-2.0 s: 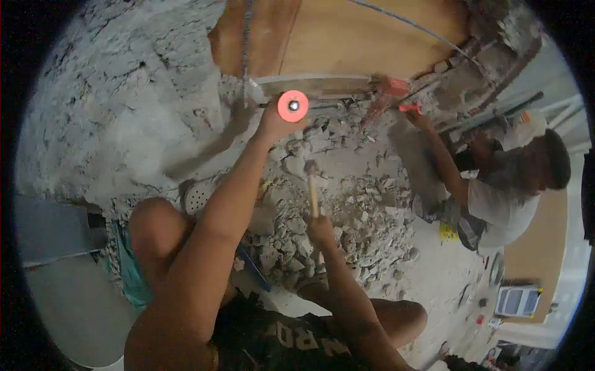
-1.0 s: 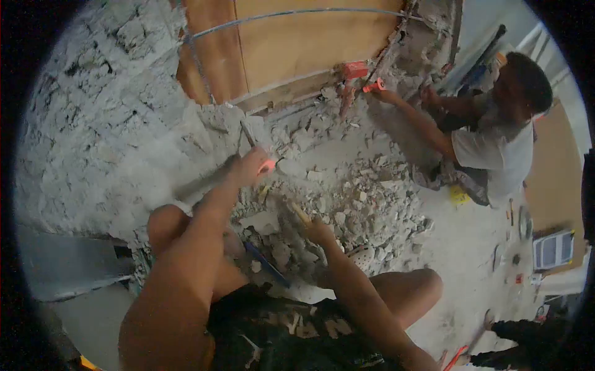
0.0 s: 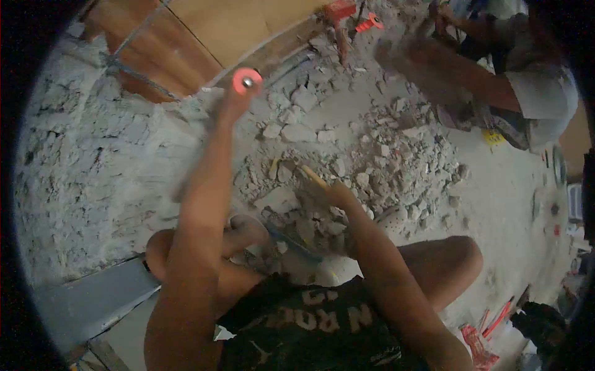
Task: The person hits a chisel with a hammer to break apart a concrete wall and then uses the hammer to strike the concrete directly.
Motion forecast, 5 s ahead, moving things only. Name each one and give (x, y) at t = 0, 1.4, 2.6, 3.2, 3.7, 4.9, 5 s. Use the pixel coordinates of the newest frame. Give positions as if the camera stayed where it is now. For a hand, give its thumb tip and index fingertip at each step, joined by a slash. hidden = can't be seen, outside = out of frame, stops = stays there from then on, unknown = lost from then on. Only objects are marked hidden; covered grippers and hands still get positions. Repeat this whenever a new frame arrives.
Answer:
chisel with orange hand guard: (245, 83) (285, 181) (168, 116) (170, 135) (166, 125) (172, 117) (171, 116)
claw hammer with wooden handle: (313, 176) (312, 171) (320, 180) (283, 165) (218, 196) (90, 207) (57, 295)
left hand: (260, 79)/(257, 75) (291, 193)/(295, 176) (176, 108)/(174, 106) (172, 125)/(171, 123) (175, 119)/(170, 115) (176, 110)/(171, 106) (174, 109)/(169, 105)
right hand: (321, 192)/(333, 186) (313, 187)/(322, 189) (321, 202)/(329, 196) (287, 191)/(300, 189) (229, 228)/(250, 233) (111, 242)/(152, 234) unknown

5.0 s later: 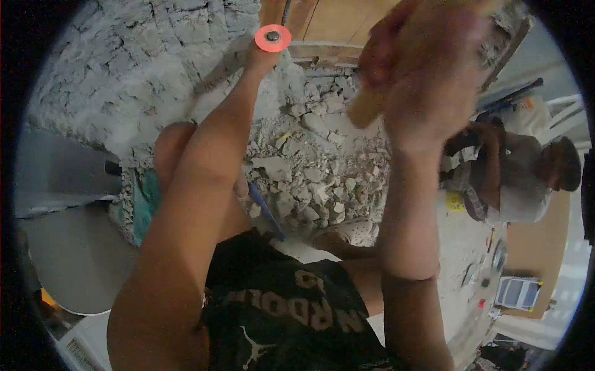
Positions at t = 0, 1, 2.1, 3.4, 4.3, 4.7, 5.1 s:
claw hammer with wooden handle: (432, 32) (336, 75) (316, 83) (307, 84) (392, 33) (309, 87) (444, 42)
right hand: (441, 15)/(390, 17) (337, 80)/(335, 104) (315, 83)/(316, 103) (311, 84)/(319, 101) (382, 40)/(373, 63) (313, 89)/(316, 107) outside/(436, 14)

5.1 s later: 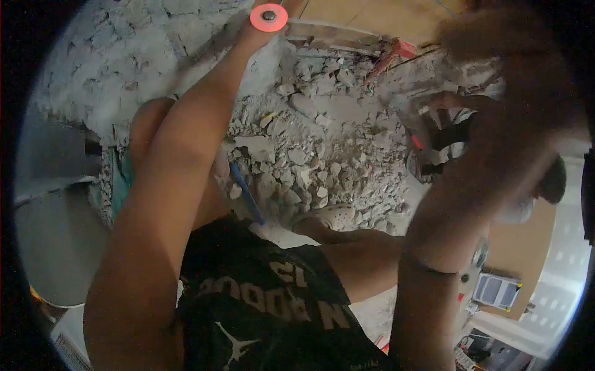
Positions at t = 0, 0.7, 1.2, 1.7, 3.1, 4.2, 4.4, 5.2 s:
chisel with orange hand guard: (268, 19) (266, 20) (265, 22) (263, 25) (247, 53) (316, 111) (304, 110) (320, 86)
claw hammer with wooden handle: (470, 32) (450, 47) (438, 55) (326, 90) (346, 156) (348, 165) (357, 170) (330, 133)
left hand: (278, 17)/(272, 14) (282, 24)/(275, 12) (282, 22)/(277, 14) (279, 26)/(275, 16) (273, 58)/(272, 53) (316, 117)/(319, 111) (307, 114)/(313, 109) (325, 94)/(331, 85)

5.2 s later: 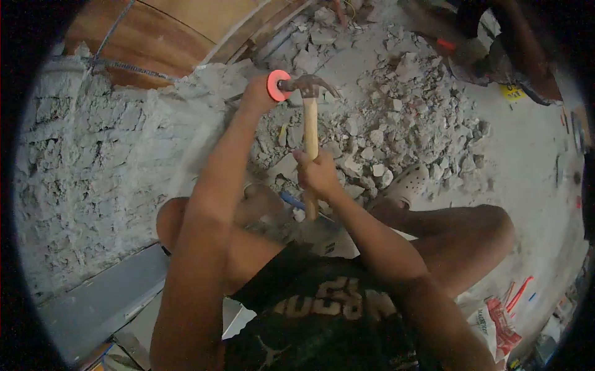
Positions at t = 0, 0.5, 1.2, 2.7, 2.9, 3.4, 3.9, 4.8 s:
chisel with orange hand guard: (274, 87) (274, 78) (269, 86) (271, 84) (274, 83) (274, 83) (275, 84) (271, 124)
claw hammer with wooden handle: (311, 130) (352, 120) (304, 126) (325, 124) (454, 122) (337, 110) (315, 133) (326, 136)
left hand: (287, 88)/(283, 75) (280, 83)/(276, 73) (280, 87)/(278, 74) (279, 82)/(275, 71) (279, 82)/(276, 72) (281, 84)/(278, 72) (280, 88)/(276, 76) (276, 129)/(276, 122)
right hand: (298, 145)/(305, 157) (311, 140)/(314, 145) (306, 147)/(309, 151) (312, 152)/(317, 156) (408, 115)/(400, 112) (323, 132)/(324, 139) (299, 153)/(303, 158) (324, 158)/(326, 158)

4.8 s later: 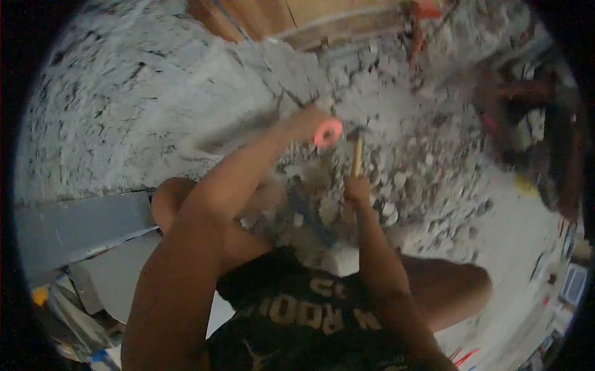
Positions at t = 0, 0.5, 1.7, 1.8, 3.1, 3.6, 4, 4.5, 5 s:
chisel with orange hand guard: (324, 131) (246, 162) (138, 112) (133, 120) (126, 109) (134, 111) (142, 93) (194, 95) (295, 11)
claw hammer with wooden handle: (357, 160) (351, 174) (308, 148) (295, 114) (323, 108) outside (316, 150) (322, 173) (329, 157)
left hand: (326, 138)/(329, 131) (250, 171)/(253, 143) (130, 97)/(136, 118) (121, 98)/(129, 118) (127, 87)/(131, 100) (131, 89)/(134, 106) (142, 79)/(148, 90) (206, 74)/(211, 70) (304, 17)/(298, 5)
right hand: (347, 179)/(348, 180) (344, 190)/(350, 190) (296, 176)/(305, 175) (267, 159)/(274, 155) (325, 129)/(335, 137) (223, 46)/(227, 49) (322, 167)/(331, 168) (331, 195)/(335, 195) (334, 175)/(340, 181)

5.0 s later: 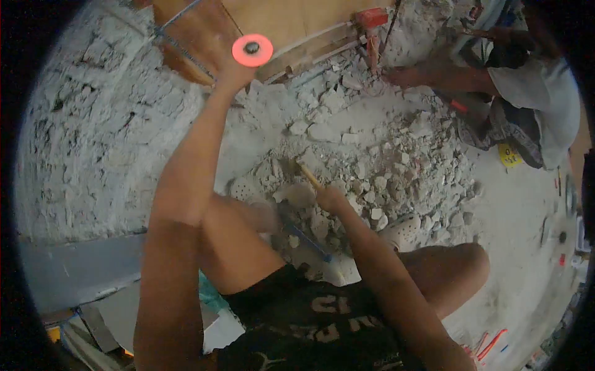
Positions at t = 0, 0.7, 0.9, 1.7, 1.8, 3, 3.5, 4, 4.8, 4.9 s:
chisel with orange hand guard: (252, 51) (221, 81) (263, 157) (287, 126) (289, 113) (287, 97) (287, 97) (287, 96) (281, 97) (282, 97)
claw hammer with wooden handle: (310, 176) (308, 126) (310, 132) (354, 147) (365, 146) (370, 113) (338, 127) (329, 137) (415, 107) (493, 143)
left hand: (260, 55)/(254, 45) (235, 84)/(237, 77) (269, 160)/(275, 144) (292, 131)/(289, 116) (290, 112)/(286, 99) (292, 99)/(287, 84) (296, 106)/(291, 93) (294, 98)/(289, 86) (287, 98)/(282, 88) (287, 100)/(283, 90)
right hand: (317, 191)/(324, 196) (305, 143)/(314, 151) (306, 147)/(316, 156) (321, 166)/(323, 162) (327, 166)/(330, 159) (343, 143)/(346, 144) (326, 158)/(329, 158) (311, 159)/(317, 166) (355, 134)/(355, 133) (457, 120)/(443, 113)

